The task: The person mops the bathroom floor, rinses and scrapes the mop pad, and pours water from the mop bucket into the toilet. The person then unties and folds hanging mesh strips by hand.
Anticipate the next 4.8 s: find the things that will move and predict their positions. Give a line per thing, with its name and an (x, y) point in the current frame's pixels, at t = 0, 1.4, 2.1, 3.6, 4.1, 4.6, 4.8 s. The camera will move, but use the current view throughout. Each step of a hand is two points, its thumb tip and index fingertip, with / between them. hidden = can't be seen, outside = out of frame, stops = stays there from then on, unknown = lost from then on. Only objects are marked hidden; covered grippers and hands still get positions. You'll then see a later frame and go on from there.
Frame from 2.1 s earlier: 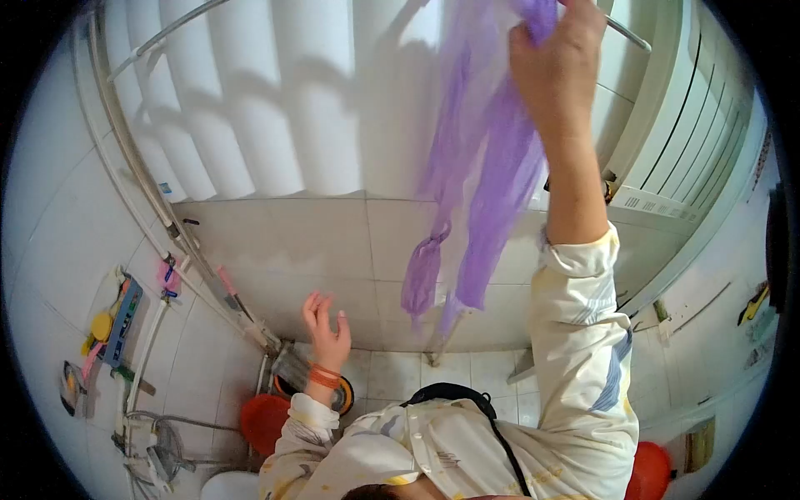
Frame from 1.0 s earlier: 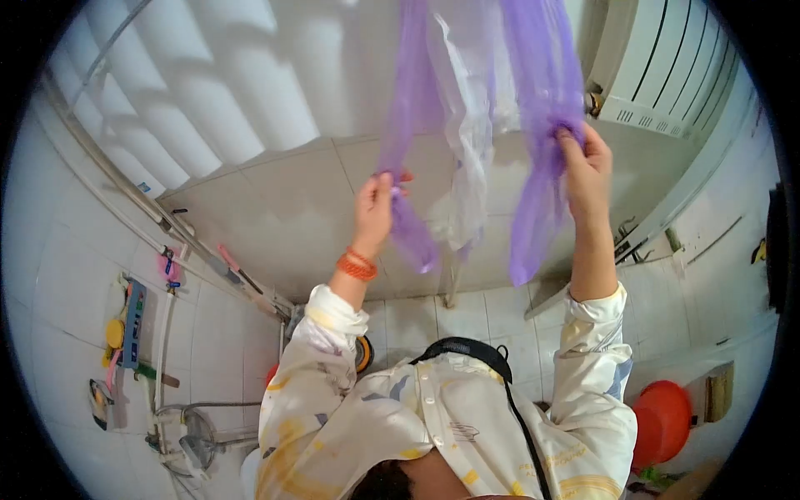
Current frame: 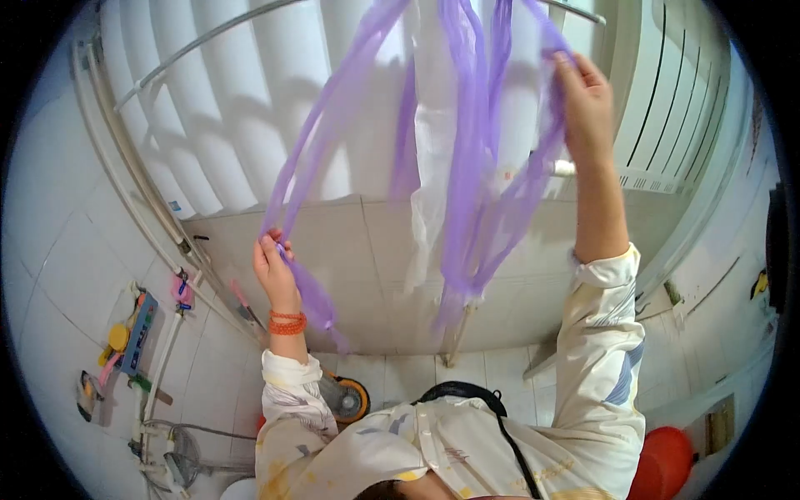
purple mesh strip: (481, 169) (491, 148) (646, 259) (543, 270) (341, 312) (286, 336) (279, 331)
knotted purple mesh strip: (302, 169) (334, 173) (310, 194) (415, 239) stops
left hand: (265, 238)/(279, 235) (304, 187)/(325, 182) (274, 138)/(293, 130) (451, 329)/(457, 326) (309, 293)/(332, 274) (214, 346)/(214, 338) (225, 349)/(226, 345)
right hand: (555, 59)/(545, 54) (499, 47)/(498, 43) (733, 221)/(728, 211) (590, 253)/(587, 246) (382, 372)/(382, 293) (340, 333)/(332, 329) (339, 302)/(326, 305)

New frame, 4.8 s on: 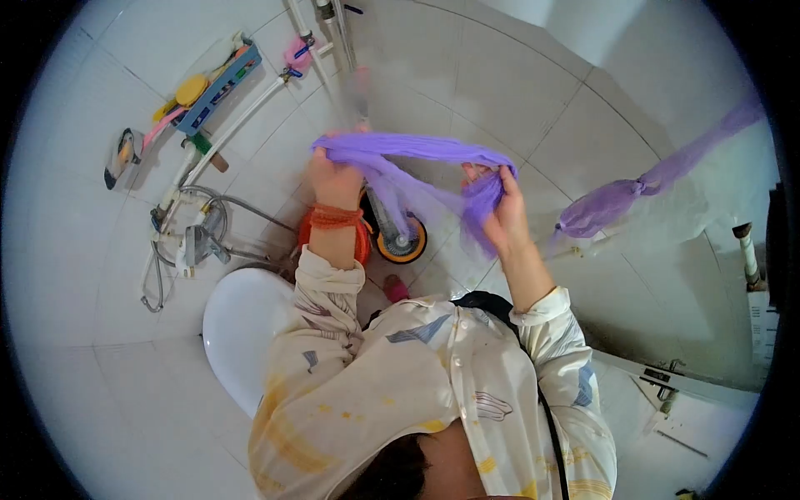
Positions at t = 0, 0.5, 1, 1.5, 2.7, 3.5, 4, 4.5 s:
purple mesh strip: (412, 150) (397, 172) (368, 201) (392, 192) (255, 152) (211, 181) (206, 157) (164, 178)
left hand: (327, 138)/(332, 134) (404, 195)/(411, 194) (361, 167)/(365, 161) (400, 162)/(399, 166) (330, 162)/(311, 144) (297, 190)/(293, 180) (285, 156)/(262, 158) (249, 164)/(253, 156)
right hand: (505, 164)/(487, 156) (431, 125)/(417, 119) (488, 218)/(473, 207) (415, 246)/(445, 168) (327, 142)/(321, 132) (291, 172)/(248, 163) (288, 153)/(286, 134) (267, 179)/(243, 150)

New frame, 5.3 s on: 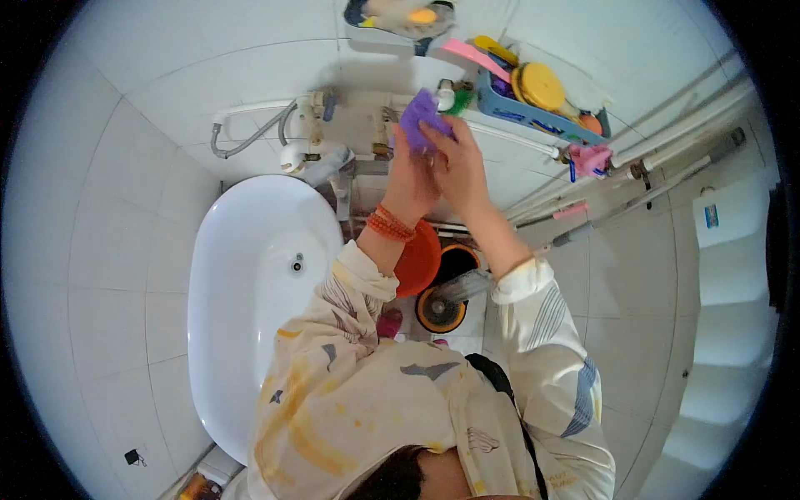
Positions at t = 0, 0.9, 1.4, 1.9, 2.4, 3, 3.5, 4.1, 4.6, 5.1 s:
purple mesh strip: (421, 120) (420, 80) (435, 85) (445, 96) (439, 100) stops
knotted purple mesh strip: (607, 499) (607, 499) (607, 499) (607, 499) (607, 499) (607, 499) (624, 499) outside outside hidden
left hand: (399, 128)/(430, 123) (413, 100)/(412, 88) (425, 106)/(414, 73) (450, 113)/(423, 81) (519, 424)/(536, 412) (561, 485)/(580, 474) outside outside unknown
right hand: (442, 149)/(426, 124) (428, 110)/(419, 81) (502, 337)/(510, 312) (505, 445)/(526, 435) outside outside outside outside outside unknown

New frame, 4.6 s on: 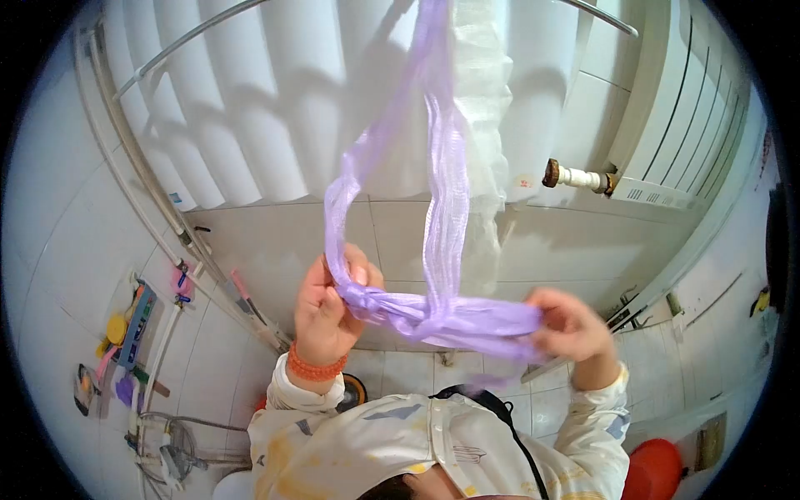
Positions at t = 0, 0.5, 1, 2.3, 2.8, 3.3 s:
knotted purple mesh strip: (406, 262) (566, 134) (545, 129) (443, 131) stops
left hand: (323, 297)/(358, 267) (477, 288)/(478, 247) (390, 308)/(392, 295) unknown
right hand: (535, 338)/(525, 320) (660, 52)/(647, 32) (651, 17)/(641, 11) unknown

